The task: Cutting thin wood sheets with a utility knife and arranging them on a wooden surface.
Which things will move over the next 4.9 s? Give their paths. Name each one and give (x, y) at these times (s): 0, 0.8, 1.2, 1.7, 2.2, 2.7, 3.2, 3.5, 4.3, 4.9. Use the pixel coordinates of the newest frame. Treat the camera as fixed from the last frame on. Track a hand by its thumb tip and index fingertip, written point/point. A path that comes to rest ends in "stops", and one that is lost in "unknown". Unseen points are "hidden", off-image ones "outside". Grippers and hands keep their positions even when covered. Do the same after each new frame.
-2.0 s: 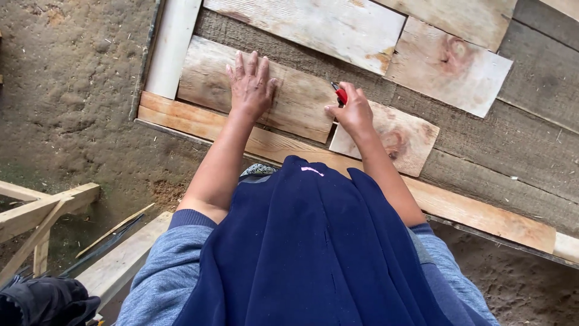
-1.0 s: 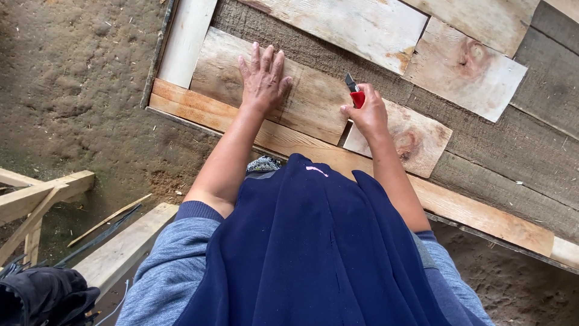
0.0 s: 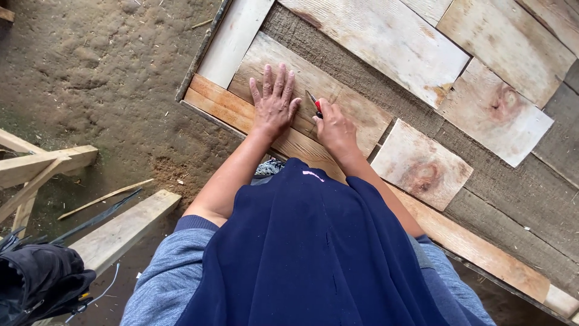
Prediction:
red utility knife: (318, 106) (369, 110) (378, 118) (378, 120) (420, 139) (454, 156) stops
short wood sheet with a dark knot: (422, 165) (422, 165) (422, 165) (422, 165) (427, 148) (413, 148) (417, 147) stops
left hand: (300, 100)/(293, 73) (329, 96)/(327, 66) (354, 101)/(350, 70) (353, 101)/(351, 70) (373, 137)/(385, 106) (360, 128)/(372, 102) (360, 123)/(373, 102) (360, 121)/(372, 100) (361, 116)/(378, 103) (360, 117)/(376, 104)
right hand: (315, 118)/(321, 101) (365, 122)/(372, 112) (374, 129)/(380, 122) (375, 130)/(380, 123) (410, 148)/(421, 137) (428, 165)/(450, 159) (432, 161)/(454, 157) (431, 160)/(453, 157) (437, 158)/(457, 159) (432, 157)/(452, 158)

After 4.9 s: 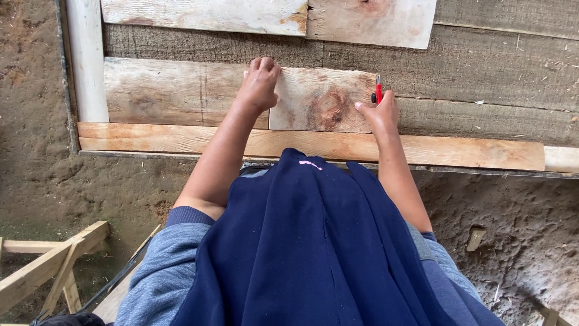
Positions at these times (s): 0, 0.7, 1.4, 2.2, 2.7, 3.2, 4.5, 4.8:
red utility knife: (379, 93) (374, 96) (359, 98) (334, 112) (340, 113) (361, 133) (404, 151) (464, 154)
short wood sheet with a dark knot: (323, 101) (320, 103) (321, 104) (313, 112) (312, 116) (304, 116) stops
left hand: (266, 93)/(277, 73) (273, 98)/(275, 75) (278, 98)/(293, 84) (290, 110)/(289, 97) (303, 114)/(300, 106) (347, 149)/(350, 133) (384, 168)/(391, 162) (445, 169)/(452, 165)
right hand: (356, 104)/(376, 97) (352, 109)/(375, 99) (345, 108)/(358, 89) (329, 122)/(337, 101) (335, 125)/(337, 110) (351, 141)/(358, 138) (399, 166)/(406, 151) (456, 169)/(466, 155)

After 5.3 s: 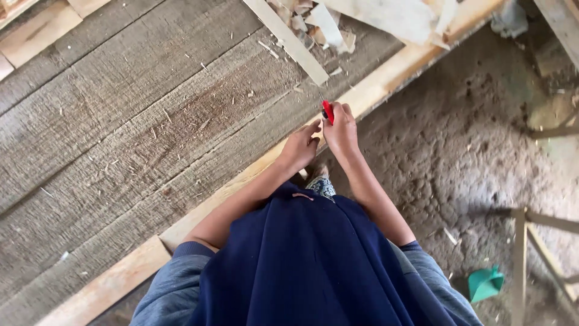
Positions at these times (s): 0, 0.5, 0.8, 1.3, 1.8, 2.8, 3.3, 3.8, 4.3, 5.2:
red utility knife: (327, 111) (327, 84) (342, 59) (341, 59) (302, 86) (309, 77) (309, 91) (326, 82) (296, 116) (297, 115)
long cracked wood sheet with a stained corner: (380, 13) (380, 13) (380, 13) (289, 56) (162, 115) (213, 91) (198, 132) (202, 133) (203, 125) (203, 123)
narrow wooden straightedge strip: (282, 34) (282, 34) (282, 34) (282, 34) (282, 34) (282, 34) (282, 34) (301, 23) (272, 27) (285, 22)
left hand: (315, 141)/(319, 124) (325, 110)/(325, 94) (321, 94)/(300, 83) (288, 95)/(279, 94) (183, 124)/(171, 125) (170, 103)/(177, 89) (222, 102)/(202, 92) (267, 122)/(251, 93) (272, 113)/(260, 83) (273, 105)/(273, 75)
right hand: (326, 121)/(329, 109) (326, 87)/(329, 80) (338, 67)/(350, 39) (329, 73)/(342, 65) (287, 95)/(284, 84) (287, 71)/(290, 62) (300, 97)/(301, 88) (323, 85)/(327, 71) (294, 119)/(296, 96) (294, 120)/(297, 96)

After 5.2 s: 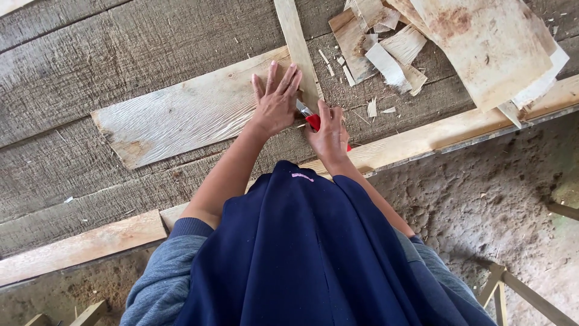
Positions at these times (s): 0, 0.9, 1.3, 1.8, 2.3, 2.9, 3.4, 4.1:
red utility knife: (313, 121) (318, 126) (316, 125) (309, 128) (306, 130) (284, 141) (290, 139) (291, 136)
long cracked wood sheet with a stained corner: (206, 109) (208, 105) (205, 105) (217, 112) (266, 94) (276, 90) stops
narrow wooden straightedge strip: (298, 47) (303, 53) (287, 62) (256, 69) (253, 64) (233, 75) (246, 71) (255, 74)
left hand: (292, 103)/(300, 72) (309, 103)/(299, 61) (278, 103)/(268, 65) (247, 85)/(234, 75) (253, 70)/(260, 53) (265, 104)/(261, 81) (281, 109)/(268, 79) (281, 113)/(267, 78)
right hand: (309, 125)/(319, 101) (312, 131)/(324, 106) (310, 129)/(322, 106) (301, 129)/(314, 106) (300, 133)/(309, 104) (278, 147)/(287, 115) (283, 145)/(292, 114) (284, 144)/(290, 113)

